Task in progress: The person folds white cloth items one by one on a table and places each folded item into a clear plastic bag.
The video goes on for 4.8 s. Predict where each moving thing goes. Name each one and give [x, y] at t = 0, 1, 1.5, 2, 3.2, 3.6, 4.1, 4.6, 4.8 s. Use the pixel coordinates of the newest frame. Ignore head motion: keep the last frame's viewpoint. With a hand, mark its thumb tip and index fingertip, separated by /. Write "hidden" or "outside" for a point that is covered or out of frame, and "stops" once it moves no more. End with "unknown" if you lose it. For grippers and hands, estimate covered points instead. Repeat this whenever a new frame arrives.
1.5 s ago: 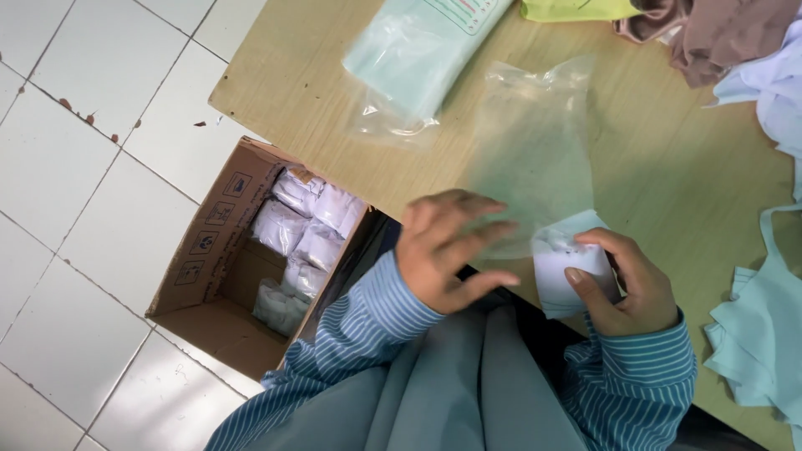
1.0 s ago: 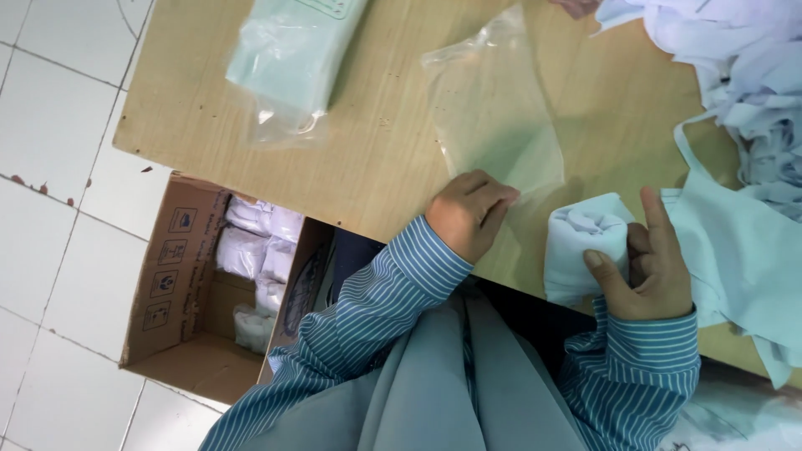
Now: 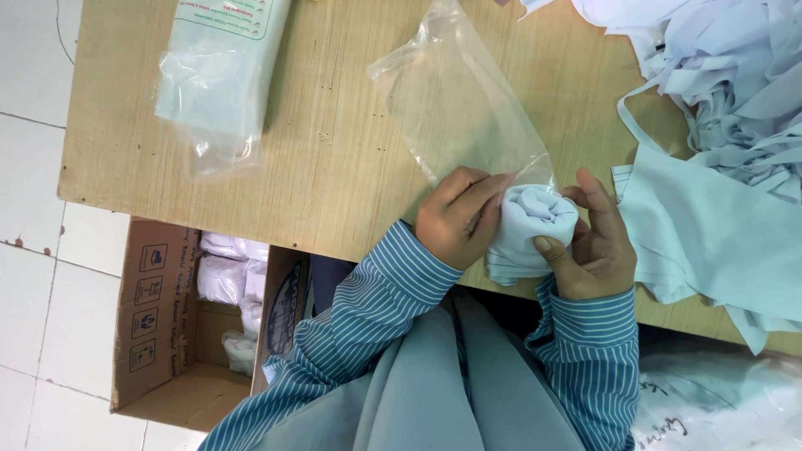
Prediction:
rolled white cloth: [531, 232] [552, 201] [508, 245] [504, 249] [557, 215] [540, 197] [535, 192] [543, 180] [544, 175]
clear plastic bag: [461, 106] [583, 117] [555, 120] [561, 128] [578, 109] [572, 115] [566, 122] [561, 115] [566, 114]
left hand: [497, 189]/[512, 174] [499, 188]/[499, 176] [467, 176]/[458, 175] [478, 177]/[462, 182] [505, 201]/[516, 201] [490, 204]/[498, 199] [486, 192]/[498, 184] [509, 219]/[531, 195] [499, 191]/[514, 176]
right hand: [535, 233]/[582, 176] [562, 213]/[609, 192] [518, 266]/[539, 202] [507, 270]/[531, 215] [580, 221]/[625, 184] [543, 209]/[578, 215] [520, 203]/[573, 163] [545, 191]/[577, 172] [542, 199]/[564, 178]

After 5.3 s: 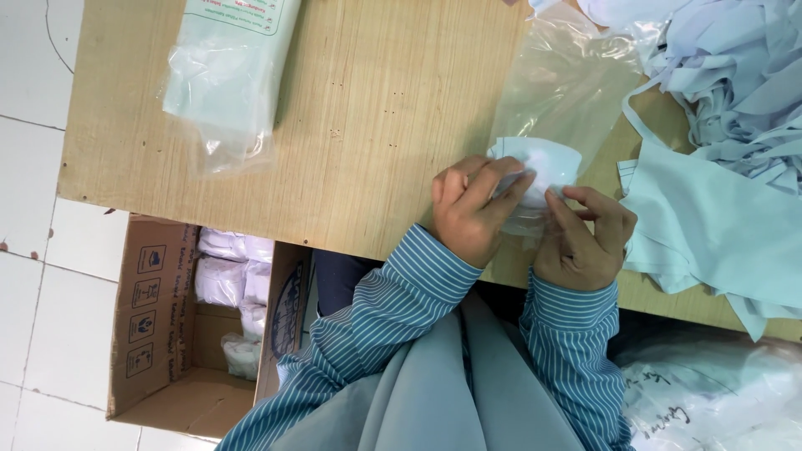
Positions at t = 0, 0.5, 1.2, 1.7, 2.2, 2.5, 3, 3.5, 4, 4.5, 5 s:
rolled white cloth: [536, 172] [543, 156] [545, 169] [559, 129] [531, 175] [527, 177] [529, 197] [518, 201] [521, 206] [514, 211] [517, 217]
clear plastic bag: [560, 119] [566, 120] [570, 132] [558, 137] [529, 190] [525, 194] [538, 216] [532, 222] [535, 224] [524, 234] [525, 237]
left hand: [526, 184]/[529, 188] [520, 209]/[538, 168] [519, 256]/[538, 217] [518, 253]/[526, 217] [515, 244]/[510, 211] [511, 185]/[486, 157] [519, 223]/[501, 160] [534, 234]/[505, 169] [540, 237]/[516, 170] [539, 241]/[519, 180] [532, 242]/[526, 190]
right hand: [560, 205]/[548, 191] [582, 210]/[559, 192] [566, 206]/[545, 178] [527, 208]/[525, 168] [558, 205]/[592, 172] [549, 202]/[577, 174] [571, 206]/[583, 203] [548, 209]/[555, 195] [554, 215]/[567, 196] [546, 216]/[555, 207] [582, 197]/[592, 197]

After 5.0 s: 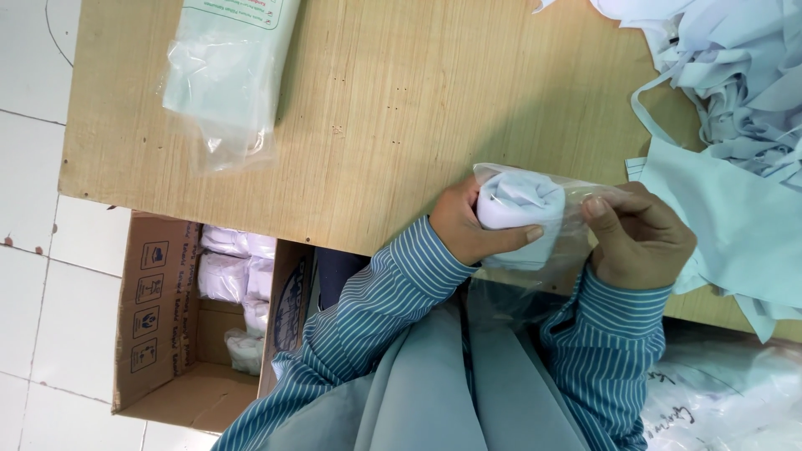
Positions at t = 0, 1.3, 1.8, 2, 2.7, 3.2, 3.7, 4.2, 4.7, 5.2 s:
rolled white cloth: [520, 213] [471, 181] [349, 124] [328, 92] [323, 85] stops
clear plastic bag: [529, 234] [494, 215] [368, 164] [340, 132] [325, 121] stops
tapered white cloth piece: [727, 225] [727, 225] [727, 225] [727, 225] [727, 225] [727, 225] [727, 225] [737, 237] [701, 242] [552, 207]
left hand: [536, 239]/[529, 185] [481, 166]/[456, 136] [343, 107]/[272, 74] [313, 78]/[240, 50] [415, 212]/[401, 194] [460, 225]/[460, 213] [631, 227]/[633, 221] [633, 227]/[630, 222] [599, 248]/[594, 251] [450, 170]/[436, 178]
right hand: [587, 193]/[597, 193] [546, 246]/[557, 234] [457, 237]/[455, 221] [424, 217]/[428, 193] [426, 221]/[421, 203] [467, 222]/[467, 204] [677, 242]/[674, 233] [678, 271]/[673, 256] [749, 273]/[736, 265] [672, 243]/[683, 220]

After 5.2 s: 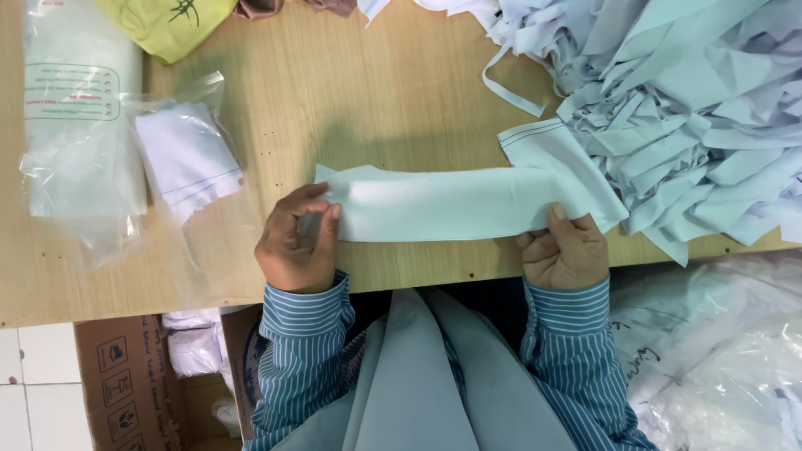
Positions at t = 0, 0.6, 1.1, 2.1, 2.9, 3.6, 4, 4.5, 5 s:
tapered white cloth piece: [451, 204] [403, 198] [404, 193] [379, 198] stops
tapered white cloth piece: [566, 169] [566, 169] [558, 174] [597, 181] [630, 183] [595, 168] [579, 165] [507, 164] [428, 174]
white cloth piece with stitched line: hidden hidden hidden hidden hidden [648, 217] [667, 223] stops
left hand: [335, 203]/[325, 214] [296, 240]/[304, 200] [287, 184]/[280, 172] [524, 226]/[526, 217] [613, 196]/[603, 191] [538, 136]/[532, 131] [500, 125]/[501, 127] [380, 128]/[411, 125] [325, 173]/[288, 142]
right hand: [562, 207]/[562, 184] [616, 209]/[621, 189] [592, 194]/[607, 188] [645, 191]/[654, 192] [656, 195]/[658, 174] [710, 152]/[747, 145] [663, 244]/[680, 222] [571, 183]/[538, 161] [549, 162]/[568, 139]

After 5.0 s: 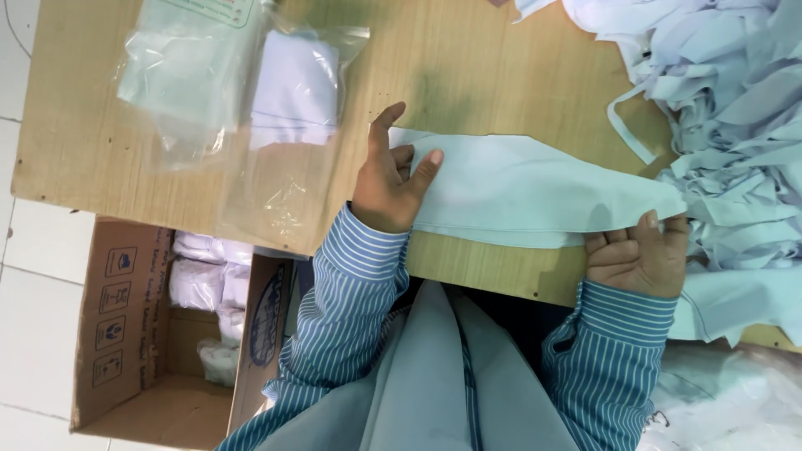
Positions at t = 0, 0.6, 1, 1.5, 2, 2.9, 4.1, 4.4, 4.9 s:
tapered white cloth piece: [520, 184] [509, 191] [473, 185] stops
white cloth piece with stitched line: [733, 304] [733, 304] [733, 304] [733, 304] [733, 304] [707, 308] [674, 312] [626, 301] [552, 281]
left hand: [435, 152]/[404, 110] [389, 190]/[398, 147] [380, 176]/[358, 135] [503, 246]/[490, 178] [503, 244]/[494, 182] [697, 308]/[715, 291] [679, 293]/[654, 286] [632, 251]/[611, 264] [494, 244]/[484, 243]
right hand: [645, 211]/[665, 194] [596, 227]/[646, 204] [577, 223]/[612, 196] [523, 225]/[522, 199] [602, 240]/[599, 228] [765, 324]/[732, 330] [750, 323]/[708, 343] [724, 307]/[692, 337] [647, 289]/[653, 281]

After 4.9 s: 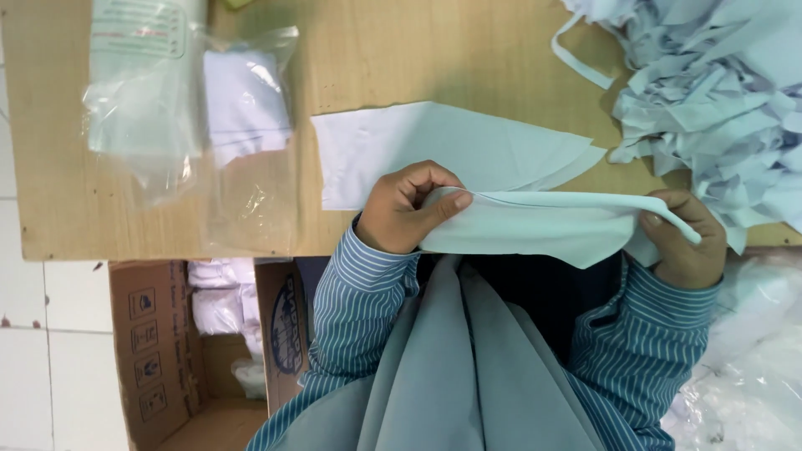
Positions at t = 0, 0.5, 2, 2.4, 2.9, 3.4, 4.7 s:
white cloth piece with stitched line: [545, 225] [523, 197] [492, 150] [480, 154] [464, 151] [446, 147] [446, 147]
left hand: [466, 197]/[458, 199] [377, 179]/[373, 176] [373, 165]/[387, 138] [355, 155]/[310, 109] [334, 172]/[345, 124] [358, 161]/[351, 127] [763, 149]/[766, 135]
right hand: [646, 212]/[651, 203] [654, 179]/[654, 196] [608, 182]/[565, 123] [565, 158]/[627, 125] [556, 167]/[576, 122] [542, 168]/[558, 127] [801, 181]/[786, 168]

